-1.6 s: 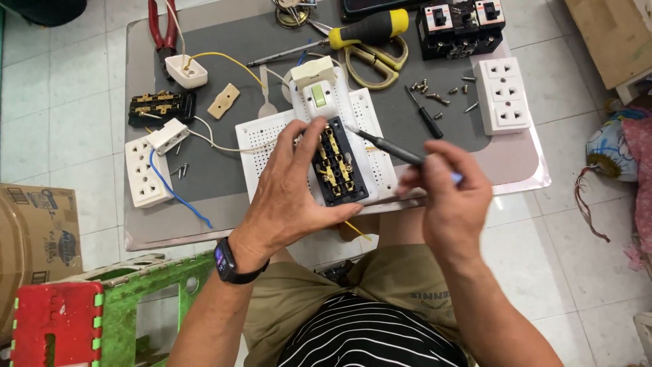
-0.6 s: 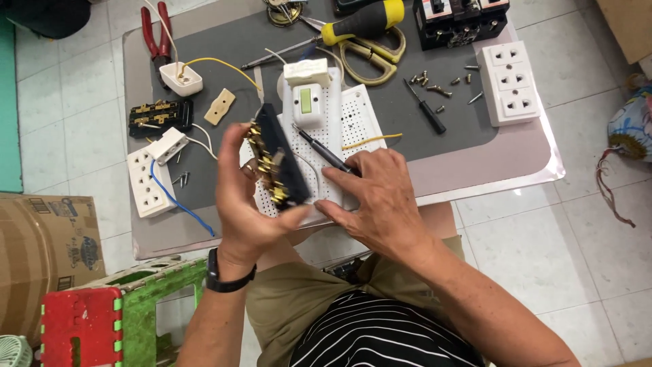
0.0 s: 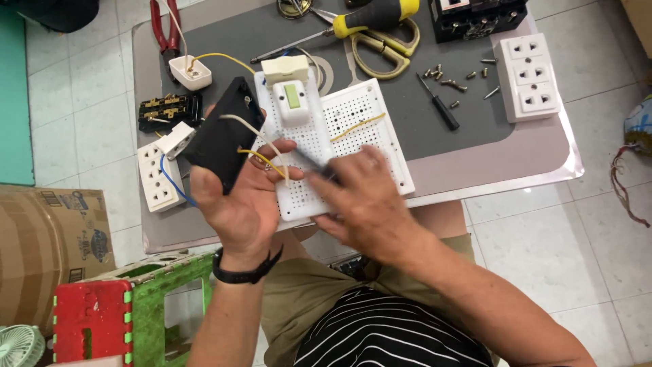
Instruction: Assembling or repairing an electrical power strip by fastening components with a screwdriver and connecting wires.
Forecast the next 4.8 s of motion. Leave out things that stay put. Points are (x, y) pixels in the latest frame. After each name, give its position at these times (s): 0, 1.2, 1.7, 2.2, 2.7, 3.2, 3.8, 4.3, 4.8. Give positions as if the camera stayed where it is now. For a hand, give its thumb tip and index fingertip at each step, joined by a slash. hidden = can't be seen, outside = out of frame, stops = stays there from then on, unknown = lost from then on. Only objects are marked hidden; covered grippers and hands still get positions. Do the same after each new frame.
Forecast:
black socket base with brass contacts and wires: (224, 133) (480, 43) (476, 73) stops
gray precision screwdriver with blue cap: (316, 166) outside outside (556, 71) (411, 63) (299, 99) hidden hidden (397, 111)
narrow white perforated panel with green switch: (301, 143) (302, 139) (302, 139) (302, 139) (322, 150) (320, 168) (321, 176) (322, 175) (328, 171)
left hand: (204, 175)/(223, 111) (541, 60)/outside (553, 210)/(550, 152) (274, 213)/(252, 175) (352, 228)/(322, 174) (344, 236)/(326, 198) (324, 155)/(280, 107) (316, 146)/(292, 94) (321, 147)/(286, 99)
right hand: (312, 217)/(303, 174) (650, 109)/(649, 84) (607, 116)/(634, 90) (646, 129)/(631, 99) (419, 85)/(446, 78) (288, 79)/(276, 44) (271, 50)/(280, 57) (294, 105)/(252, 52) (407, 141)/(407, 122)

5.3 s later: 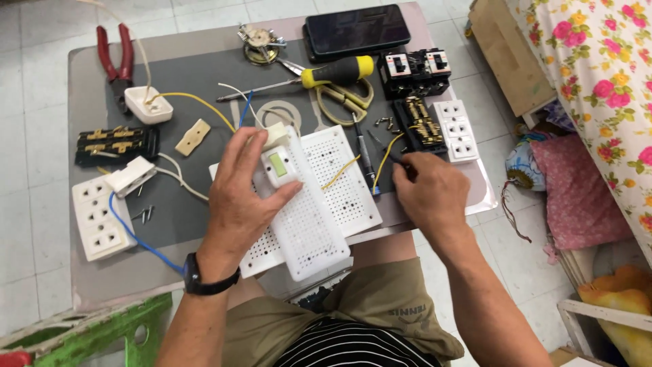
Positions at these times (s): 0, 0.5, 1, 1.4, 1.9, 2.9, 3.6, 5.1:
small black screwdriver: (399, 161) (397, 106) (292, 147) (283, 154) hidden hidden hidden hidden
right hand: (398, 165)/(404, 158) (409, 109)/(406, 102) (290, 125)/(290, 125) (275, 136)/(269, 138) (274, 145)/(271, 145) (272, 146)/(262, 143) (273, 141)/(270, 141) (269, 143)/(258, 129)

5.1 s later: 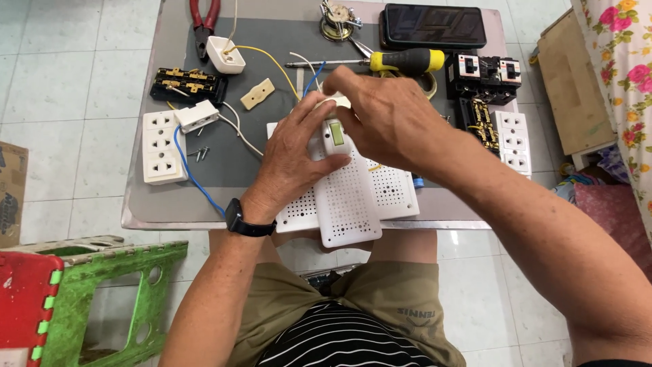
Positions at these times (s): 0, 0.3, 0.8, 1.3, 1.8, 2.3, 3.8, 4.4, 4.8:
small black screwdriver: hidden (347, 128) (347, 129) (346, 129) (345, 126) (354, 110) (346, 130) stops
right hand: (341, 106)/(335, 91) (354, 106)/(335, 90) (337, 105)/(344, 96) (347, 101)/(337, 93) (351, 106)/(334, 93) (339, 105)/(342, 91) (350, 105)/(334, 87) (345, 95)/(340, 88) (351, 100)/(339, 90)

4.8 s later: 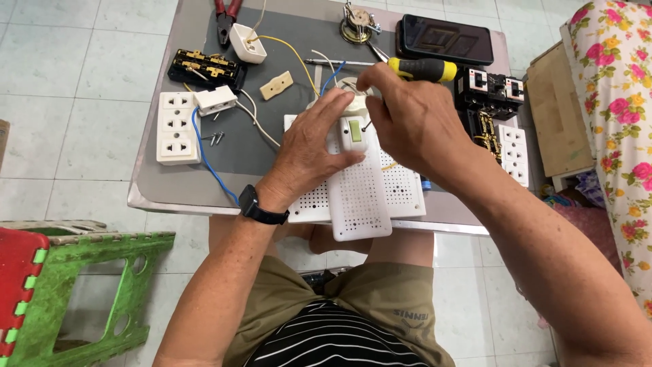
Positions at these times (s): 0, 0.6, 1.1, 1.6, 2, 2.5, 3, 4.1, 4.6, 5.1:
small black screwdriver: (368, 124) (370, 121) (374, 117) (360, 117) (351, 124) (348, 127) (350, 124) (354, 121) (350, 126) (349, 126)
right hand: (378, 96)/(367, 86) (375, 91)/(376, 90) (388, 94)/(375, 80) (369, 101)/(353, 85) (346, 97)/(350, 95) (352, 91)/(351, 96) (357, 101)/(348, 101) (341, 93)/(354, 85) (351, 92)/(351, 95) (363, 104)/(342, 89)

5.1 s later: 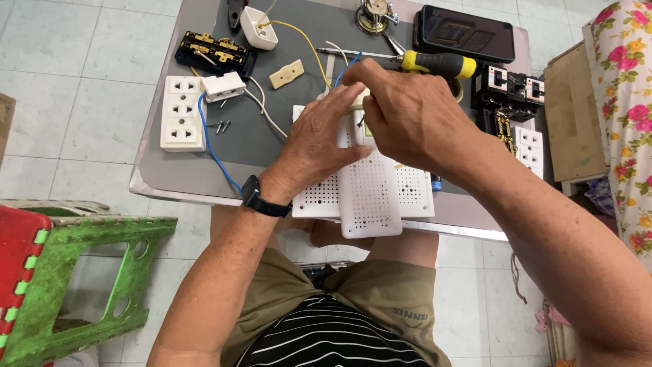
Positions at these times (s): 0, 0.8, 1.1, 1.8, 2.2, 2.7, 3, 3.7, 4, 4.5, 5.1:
small black screwdriver: (362, 120) (360, 123) (357, 123) (357, 122) (359, 119) (360, 120) (362, 123) (374, 102) (394, 92) (378, 108) (377, 109)
right hand: (378, 97)/(356, 81) (375, 103)/(352, 84) (376, 102)/(350, 79) (376, 96)/(352, 76) (364, 89)/(355, 76) (362, 85)/(356, 82) (365, 86)/(358, 82) (357, 96)/(357, 83) (368, 90)/(375, 90) (377, 84)/(385, 96) (377, 84)/(384, 98)

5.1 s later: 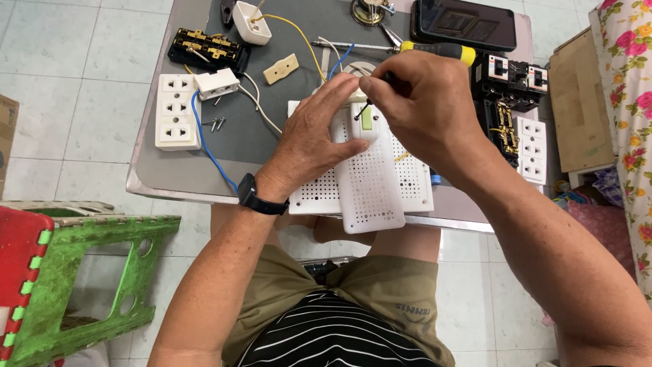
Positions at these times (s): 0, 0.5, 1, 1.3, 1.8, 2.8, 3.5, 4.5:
small black screwdriver: (369, 103) (361, 108) (360, 98) (359, 92) (363, 113) (401, 111) (390, 112) (388, 111)
left hand: (372, 146)/(358, 80) (365, 147)/(357, 79) (363, 144)/(366, 102) (362, 144)/(366, 111) (388, 143)/(350, 99) (385, 123)/(362, 72) (382, 133)/(365, 94) (389, 136)/(360, 103)
right hand: (368, 77)/(376, 91) (368, 74)/(378, 96) (360, 78)/(350, 70) (358, 90)/(343, 67) (376, 90)/(350, 70) (419, 85)/(412, 83) (398, 96)/(383, 73) (405, 85)/(386, 63)

